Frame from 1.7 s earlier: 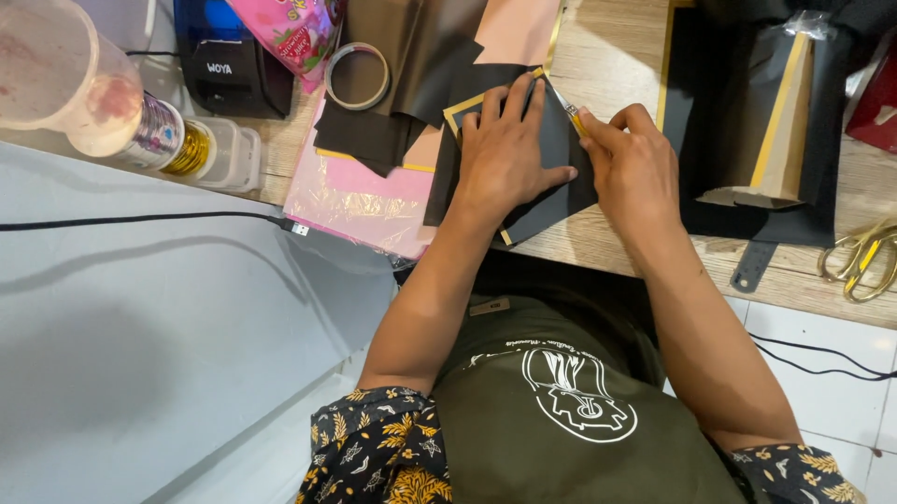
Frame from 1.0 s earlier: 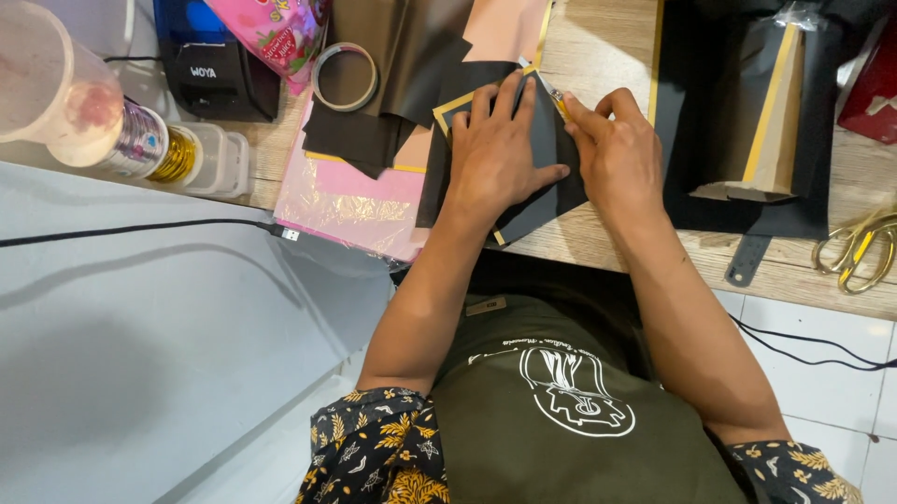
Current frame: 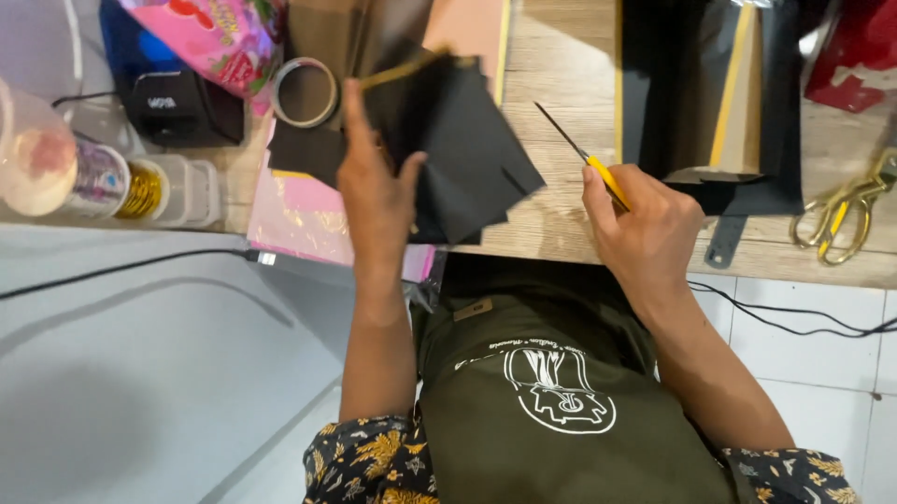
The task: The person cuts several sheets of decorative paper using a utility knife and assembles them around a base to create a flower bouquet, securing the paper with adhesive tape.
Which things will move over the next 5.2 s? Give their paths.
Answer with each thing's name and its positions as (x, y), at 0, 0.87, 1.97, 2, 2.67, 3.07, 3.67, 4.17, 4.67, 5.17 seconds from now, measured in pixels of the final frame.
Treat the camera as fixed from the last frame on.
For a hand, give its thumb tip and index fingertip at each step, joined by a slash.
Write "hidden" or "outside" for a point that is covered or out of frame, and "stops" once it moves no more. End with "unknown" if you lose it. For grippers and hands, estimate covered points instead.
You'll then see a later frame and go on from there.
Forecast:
yellow utility knife: (594, 167) (775, 215) stops
black gold-edged paper sheet: (455, 140) (472, 123) (549, 148) (548, 149) (546, 138) (570, 153) (553, 136) (519, 149) (521, 161) (504, 137)
black gold-edged paper sheet: (437, 217) (402, 164) stops
left hand: (423, 161)/(348, 83) (452, 158)/(454, 164) (524, 174)/(516, 127) (534, 175)/(512, 124) (505, 171)/(464, 145) (535, 180)/(485, 132) (524, 172)/(502, 128) (528, 164)/(522, 146) (513, 162)/(525, 166) (488, 168)/(506, 166)
right hand: (596, 168)/(611, 204) (799, 200)/(803, 189) (568, 198)/(562, 183) (574, 194)/(568, 180) (524, 221)/(536, 173) (562, 203)/(560, 184) (549, 208)/(556, 199) (543, 210)/(555, 208) (541, 211)/(566, 206) (529, 220)/(542, 199)

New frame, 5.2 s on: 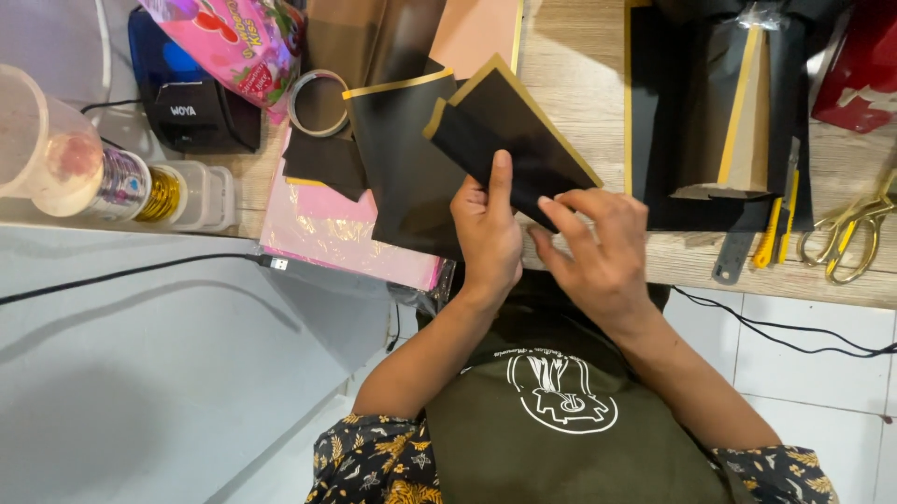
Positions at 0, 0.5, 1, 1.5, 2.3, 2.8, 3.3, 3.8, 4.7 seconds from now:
black gold-edged paper sheet: (512, 143) (545, 101) (831, 134) (822, 111) (607, 99) (610, 85) (612, 85) (622, 140) (617, 149)
flower bouquet in black wrapping: (736, 87) (736, 87) (736, 87) (713, 65) (688, 118) (681, 124) (678, 130) (690, 115) (673, 114)
left hand: (495, 173)/(512, 172) (531, 133)/(553, 144) (685, 219)/(691, 107) (594, 163)/(659, 108) (614, 163)/(616, 148) (607, 149)/(600, 165) (614, 144)/(600, 173) (614, 158)/(618, 122) (612, 154)/(602, 157)
right hand: (534, 224)/(548, 202) (556, 183)/(572, 173) (872, 167)/outside (820, 196)/(841, 198) (663, 135)/(676, 137) (659, 142)/(672, 134) (680, 128)/(683, 127) (687, 122)/(689, 120) (677, 120)/(682, 116)

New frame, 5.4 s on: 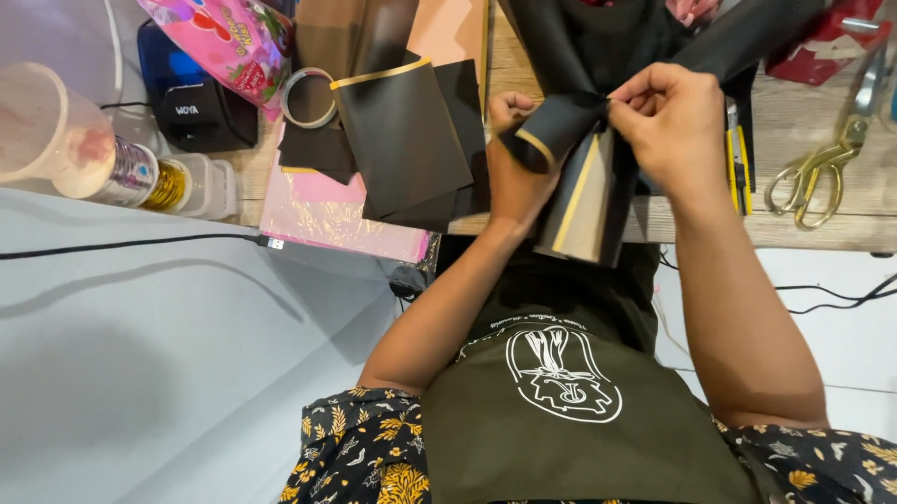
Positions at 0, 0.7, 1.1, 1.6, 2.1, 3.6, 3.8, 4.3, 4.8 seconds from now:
black gold-edged paper sheet: (558, 126) (504, 121) (528, 51) (548, 65) (532, 51) (498, 59) (511, 57) (518, 99) (526, 116)
flower bouquet in black wrapping: (614, 91) (586, 85) (599, 111) (601, 107) (607, 95) (601, 73) (611, 58) (593, 62) (595, 63)
left hand: (579, 133)/(528, 116) (546, 135)/(507, 104) (568, 124)/(494, 86) (574, 124)/(515, 100) (575, 120)/(519, 115) (578, 118)/(544, 115) (599, 106)/(552, 102) (610, 125)/(565, 111) (602, 135)/(564, 121)
right hand: (617, 110)/(613, 106) (541, 131)/(546, 95) (538, 51)/(566, 69) (643, 77)/(660, 101) (604, 175)/(641, 155) (604, 111)/(670, 103) (608, 112)/(614, 116) (628, 104)/(623, 97) (632, 111)/(627, 105)

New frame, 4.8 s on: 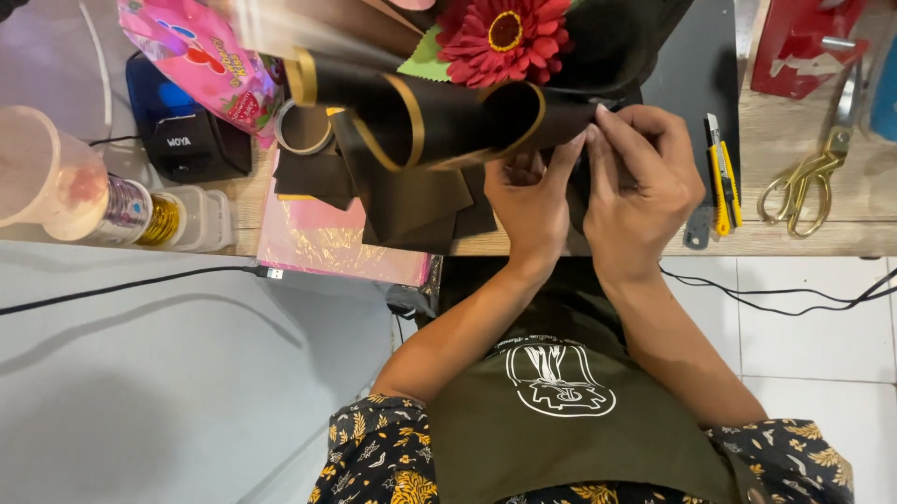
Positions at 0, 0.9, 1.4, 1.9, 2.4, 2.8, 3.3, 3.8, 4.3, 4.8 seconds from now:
black gold-edged paper sheet: (505, 123) (503, 119) (504, 95) (457, 110) (440, 49) (464, 47) (463, 60) (470, 44) (427, 65) (483, 76)
flower bouquet in black wrapping: (568, 70) (569, 64) (579, 55) (604, 59) outside outside outside (576, 10) (550, 46) (610, 57)
left hand: (579, 139)/(542, 127) (582, 133)/(537, 105) (581, 129)/(532, 98) (574, 142)/(540, 117) (556, 117)/(542, 82) (563, 125)/(532, 74) (551, 133)/(516, 119) (523, 114)/(487, 106) (541, 124)/(519, 106) (566, 131)/(540, 132)
right hand: (605, 115)/(600, 110) (595, 116)/(596, 108) (607, 121)/(602, 125) (595, 133)/(644, 65) (583, 111)/(647, 44) (580, 116)/(640, 50) (574, 122)/(607, 54) (619, 126)/(609, 84) outside outside

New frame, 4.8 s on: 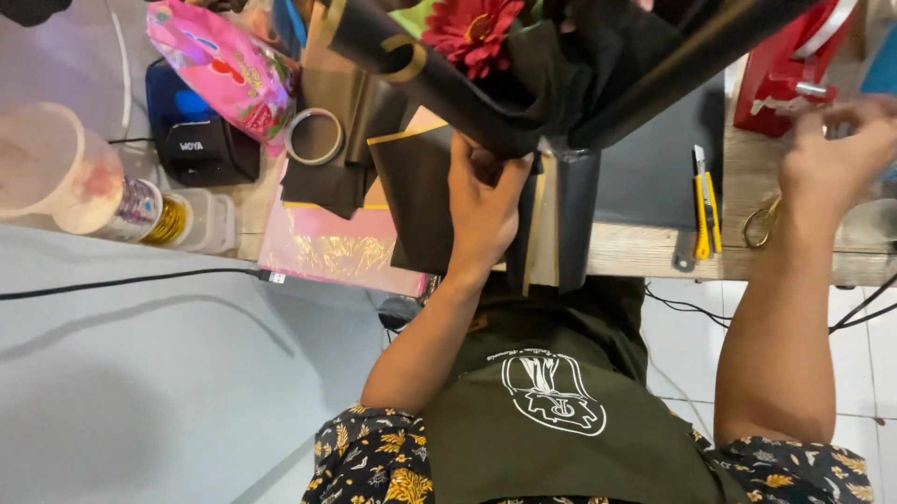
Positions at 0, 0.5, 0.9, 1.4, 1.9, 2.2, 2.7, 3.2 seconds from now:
black gold-edged paper sheet: (451, 101) (506, 97) (511, 91) (448, 116) (456, 105) (485, 125) (618, 76) (615, 54)
flower bouquet in black wrapping: (561, 91) (599, 83) (601, 75) (576, 72) (608, 47) (610, 32) (594, 86) (564, 84)
left hand: (524, 153)/(501, 153) (552, 156)/(522, 159) (553, 161)/(518, 165) (540, 158)/(511, 145) (522, 154)/(520, 142) (534, 153)/(525, 141) (567, 156)/(563, 156) (542, 137)/(534, 134)
right hand: (821, 117)/(823, 119) (579, 191)/(578, 146) (585, 159)/(598, 164) (565, 150)/(656, 104) (580, 156)/(628, 80) (585, 157)/(621, 76) (618, 132)/(600, 99) (793, 73)/(800, 106)

